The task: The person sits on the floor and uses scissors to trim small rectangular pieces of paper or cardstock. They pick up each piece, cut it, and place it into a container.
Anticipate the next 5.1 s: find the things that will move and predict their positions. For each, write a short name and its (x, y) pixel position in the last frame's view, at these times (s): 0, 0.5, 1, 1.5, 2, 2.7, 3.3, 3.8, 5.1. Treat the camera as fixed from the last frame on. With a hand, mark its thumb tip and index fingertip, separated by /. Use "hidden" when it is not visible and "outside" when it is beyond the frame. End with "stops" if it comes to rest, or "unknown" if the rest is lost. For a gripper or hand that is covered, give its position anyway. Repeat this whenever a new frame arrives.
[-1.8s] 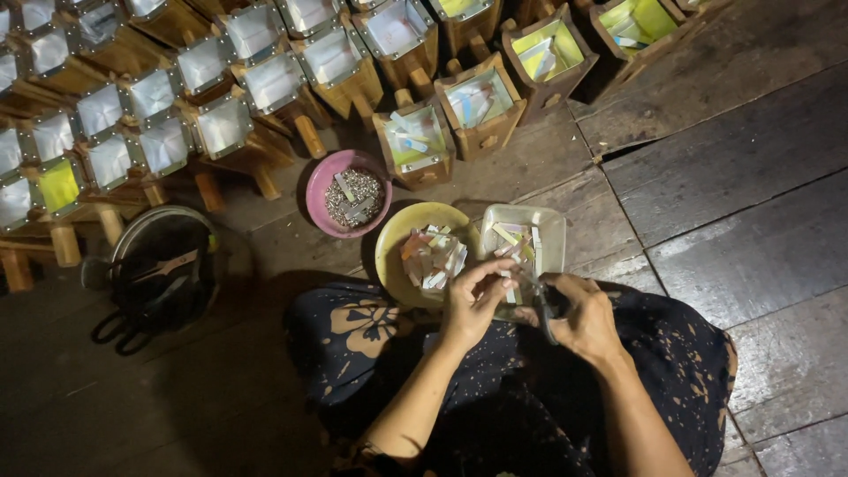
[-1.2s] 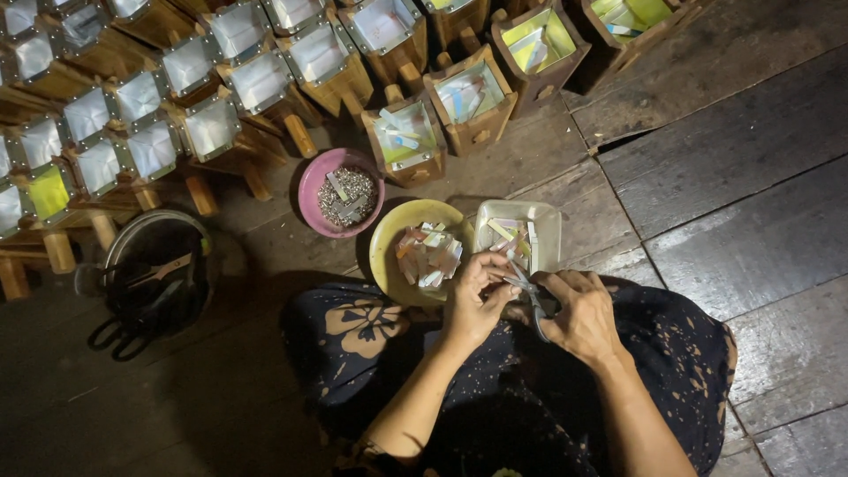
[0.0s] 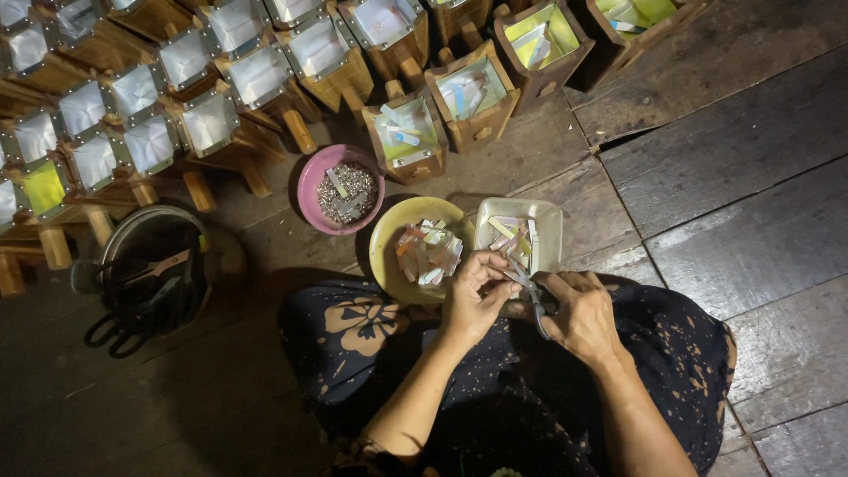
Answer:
dark-handled metal scissors: (531, 286) (537, 285) (532, 292) (530, 291) (565, 280) (561, 279) (536, 283) (532, 284) (539, 277)
left hand: (519, 284)/(502, 264) (518, 283)/(505, 257) (516, 293)/(511, 267) (512, 290)/(506, 267) (470, 263)/(475, 252) (521, 270)/(523, 257) (524, 277)/(502, 249) stops
right hand: (537, 315)/(537, 287) (533, 313)/(541, 290) (540, 317)/(538, 289) (542, 320)/(537, 291) (547, 300)/(562, 267) (547, 305)/(559, 270) (530, 309)/(541, 285) (534, 313)/(540, 284) (523, 315)/(536, 281)

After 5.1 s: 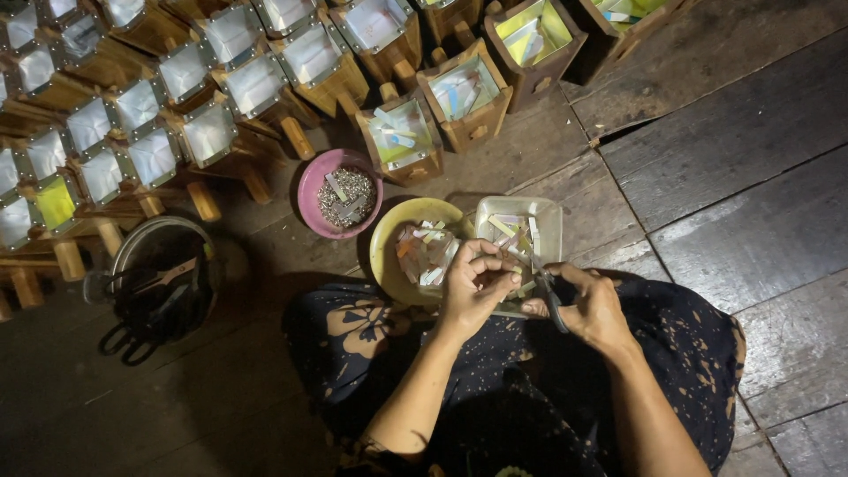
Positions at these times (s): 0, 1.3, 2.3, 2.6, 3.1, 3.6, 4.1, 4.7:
left hand: (520, 277)/(496, 250) (517, 289)/(503, 265) (514, 276)/(511, 263) (520, 281)/(505, 253) stops
right hand: (525, 314)/(538, 280) (543, 320)/(540, 291) (520, 314)/(535, 283) (539, 311)/(540, 283) (542, 315)/(541, 283) (543, 316)/(538, 286) (540, 313)/(542, 285) (529, 312)/(543, 280)

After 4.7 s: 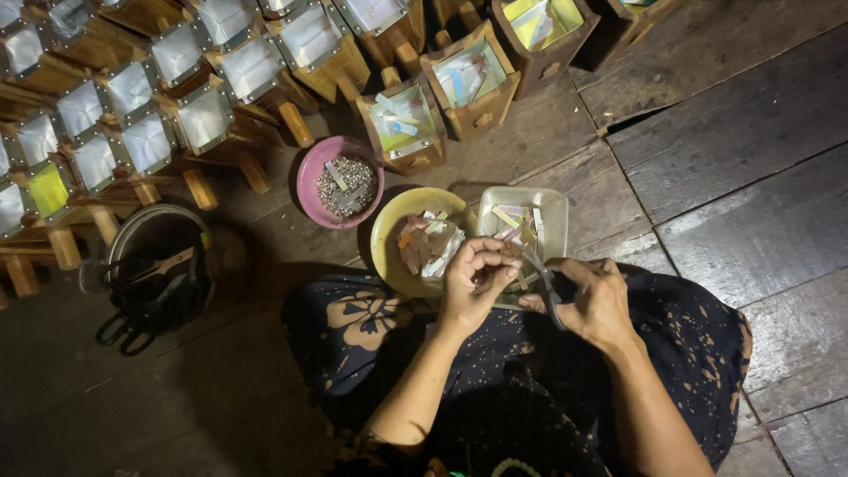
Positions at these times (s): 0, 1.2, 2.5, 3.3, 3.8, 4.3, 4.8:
dark-handled metal scissors: (543, 273) (534, 282) (570, 263) (568, 272) (538, 278) stops
left hand: (520, 270)/(504, 247) (516, 282)/(506, 262) (532, 277)/(541, 274) (529, 268)/(537, 260) (523, 275)/(514, 254) (522, 278)/(508, 261) (522, 277)/(505, 262)
right hand: (531, 304)/(547, 272) (544, 308)/(539, 280) (557, 290)/(577, 259) (545, 297)/(561, 264) (534, 303)/(546, 279) (539, 305)/(542, 280) (551, 311)/(545, 280)

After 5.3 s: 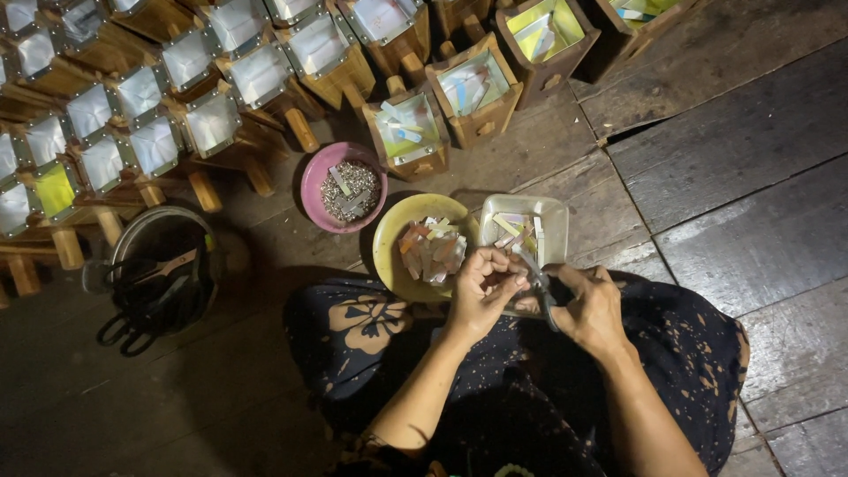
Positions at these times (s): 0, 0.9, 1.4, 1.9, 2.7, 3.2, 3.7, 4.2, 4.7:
small rectangular cardstock piece: (514, 270) (502, 277) (500, 276) (506, 266) (508, 274) (508, 272) (510, 275) (501, 281) (497, 283)
left hand: (524, 278)/(506, 263) (519, 290)/(506, 267) (519, 283)/(505, 260) (507, 269)/(496, 259) (521, 283)/(506, 259) (522, 283)/(506, 262) (521, 281)/(506, 259) (515, 288)/(504, 259) (513, 292)/(504, 263)
right hand: (544, 312)/(544, 283) (546, 316)/(539, 282) (546, 316)/(546, 289) (526, 311)/(539, 283) (539, 310)/(541, 282) (547, 314)/(540, 281) (539, 310)/(547, 282) (542, 318)/(540, 288) (540, 320)/(535, 286)

